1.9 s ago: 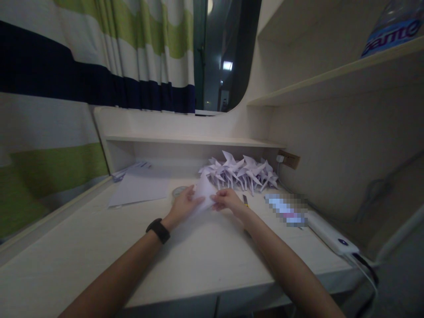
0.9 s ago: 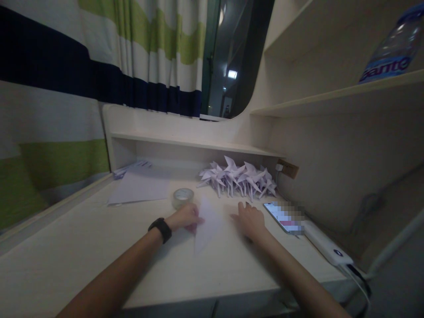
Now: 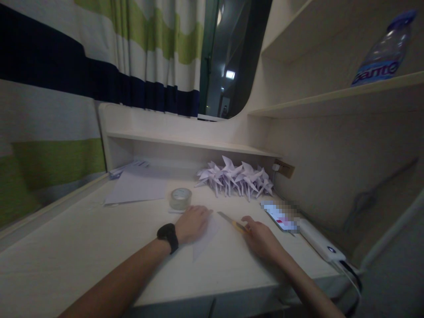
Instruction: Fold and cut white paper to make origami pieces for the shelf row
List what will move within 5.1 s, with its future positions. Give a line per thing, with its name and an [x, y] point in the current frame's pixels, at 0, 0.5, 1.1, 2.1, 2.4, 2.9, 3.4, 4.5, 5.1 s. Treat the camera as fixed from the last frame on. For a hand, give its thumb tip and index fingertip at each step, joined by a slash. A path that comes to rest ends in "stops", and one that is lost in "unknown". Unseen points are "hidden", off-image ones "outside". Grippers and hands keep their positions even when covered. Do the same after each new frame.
folded white paper sheet: [205, 232] [205, 238] [203, 245] [223, 233] stops
yellow utility knife: [241, 228] [239, 235] [243, 233] [249, 239] stops
left hand: [207, 221]/[214, 213] [202, 222]/[209, 221] [202, 231]/[211, 228] [204, 223]/[210, 220] [203, 223]/[211, 219] [203, 222]/[211, 217] [200, 221]/[207, 215] [186, 210]/[191, 213] [224, 244]/[233, 233]
right hand: [248, 234]/[242, 221] [247, 241]/[241, 227] [251, 240]/[246, 227] [256, 246]/[246, 234] [258, 240]/[248, 234] [258, 242]/[247, 238] [256, 243]/[246, 235] [244, 239]/[238, 239] [243, 239]/[236, 238]

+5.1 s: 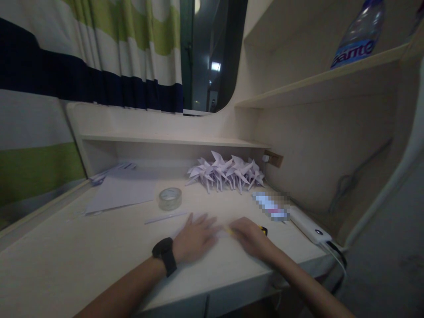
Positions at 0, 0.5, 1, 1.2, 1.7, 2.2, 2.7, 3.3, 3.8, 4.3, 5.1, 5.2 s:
folded white paper sheet: [202, 229] [202, 229] [202, 229] [202, 229] [202, 229] [202, 229] [202, 229] [202, 229] [210, 234] [199, 233] [185, 230] [188, 238]
left hand: [216, 240]/[225, 228] [217, 237]/[225, 229] [218, 236]/[224, 227] [218, 236]/[224, 227] [218, 236]/[224, 226] [215, 234]/[218, 222] unknown
right hand: [235, 233]/[229, 232] [240, 238]/[233, 236] [233, 246]/[225, 242] [231, 247]/[224, 245] [232, 241]/[226, 232] [230, 238]/[230, 243] [229, 236]/[227, 239] [231, 239]/[227, 238] stops

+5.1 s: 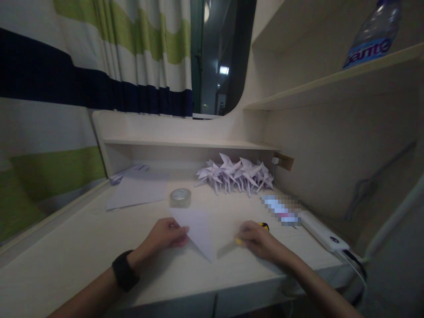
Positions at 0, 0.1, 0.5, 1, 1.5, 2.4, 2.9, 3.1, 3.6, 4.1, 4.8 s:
folded white paper sheet: [195, 228] [198, 236] [203, 242] [203, 245] [199, 251] [206, 245] stops
yellow utility knife: [248, 237] [248, 236] [247, 237] [247, 237] [248, 237] [240, 240] [241, 248] [240, 250] [240, 251] [241, 256] [243, 254]
left hand: [190, 226]/[180, 235] [189, 233]/[176, 247] [204, 222]/[211, 214] [207, 219]/[210, 214] [207, 218]/[209, 218] [205, 211]/[203, 216] [201, 213]/[199, 217] [202, 213]/[199, 215] [210, 252]/[215, 233] [212, 251]/[214, 231] [213, 253]/[212, 230]
right hand: [240, 242]/[236, 242] [240, 242]/[236, 243] [240, 242]/[235, 242] [240, 241]/[235, 242] [240, 240]/[236, 241] [228, 244]/[227, 246] [230, 254]/[230, 257] [229, 257]/[231, 258] [230, 257]/[232, 260] [229, 263]/[234, 264] [231, 258]/[229, 260]

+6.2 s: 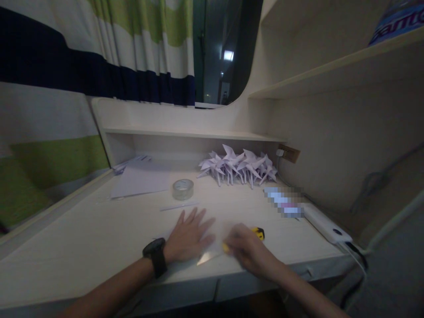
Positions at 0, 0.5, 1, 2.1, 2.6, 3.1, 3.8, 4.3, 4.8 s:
folded white paper sheet: [207, 234] [207, 234] [206, 236] [204, 207] [204, 206] [207, 208] [214, 208] [207, 212] [209, 218]
yellow utility knife: [237, 244] [241, 243] [244, 242] [249, 232] stops
left hand: [213, 238]/[215, 220] [209, 239]/[209, 216] [194, 240]/[195, 244] [202, 191]/[199, 204] [199, 192]/[202, 202] [201, 195]/[206, 203] [216, 218]/[207, 190] [203, 205]/[208, 196] [199, 196]/[213, 201]
right hand: [231, 247]/[227, 253] [232, 251]/[228, 253] [235, 247]/[231, 246] [228, 283]/[215, 275] [222, 256]/[211, 247] [218, 205]/[220, 211] [219, 198]/[225, 210] [213, 208]/[222, 215] [219, 205]/[222, 216]

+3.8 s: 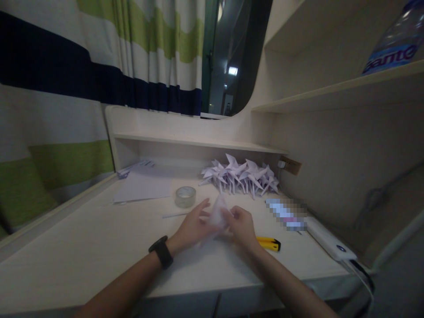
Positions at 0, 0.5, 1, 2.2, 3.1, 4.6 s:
folded white paper sheet: [217, 217] [210, 222] [212, 228] [214, 221] [218, 211] [227, 231]
left hand: [219, 228]/[210, 199] [206, 214]/[211, 204] [203, 204]/[216, 210] [203, 206]/[202, 208] [197, 198]/[203, 202] [203, 213]/[204, 212]
right hand: [222, 208]/[228, 220] [216, 217]/[225, 225] [222, 214]/[225, 226] [235, 217]/[241, 226] [242, 211]/[239, 215] [253, 223]/[250, 221]

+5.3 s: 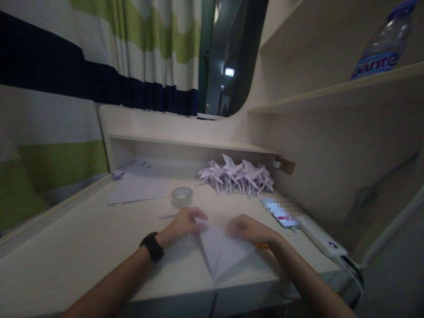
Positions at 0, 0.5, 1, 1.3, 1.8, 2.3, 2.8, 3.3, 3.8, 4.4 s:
folded white paper sheet: [221, 247] [218, 264] [217, 250] [217, 243] [195, 228] [211, 237] [209, 232] [215, 236] [216, 235] [212, 239]
yellow utility knife: [258, 245] [258, 245] [258, 245] [258, 245] [258, 245] [258, 245] [253, 241] [248, 243] [247, 241] [250, 229]
left hand: [208, 228]/[206, 221] [206, 248]/[201, 254] [202, 229]/[193, 240] [196, 228]/[190, 235] [160, 232]/[168, 232] [205, 248]/[204, 241] [206, 245]/[205, 247] [211, 233]/[220, 220] [208, 230]/[216, 224] [208, 227]/[211, 228]
right hand: [227, 236]/[230, 239] [220, 251]/[222, 251] [232, 237]/[236, 241] [235, 228]/[238, 235] [228, 245]/[218, 236] [222, 244]/[223, 248] [238, 245]/[231, 244] [244, 245]/[242, 235] [247, 241]/[243, 238] [254, 233]/[249, 229]

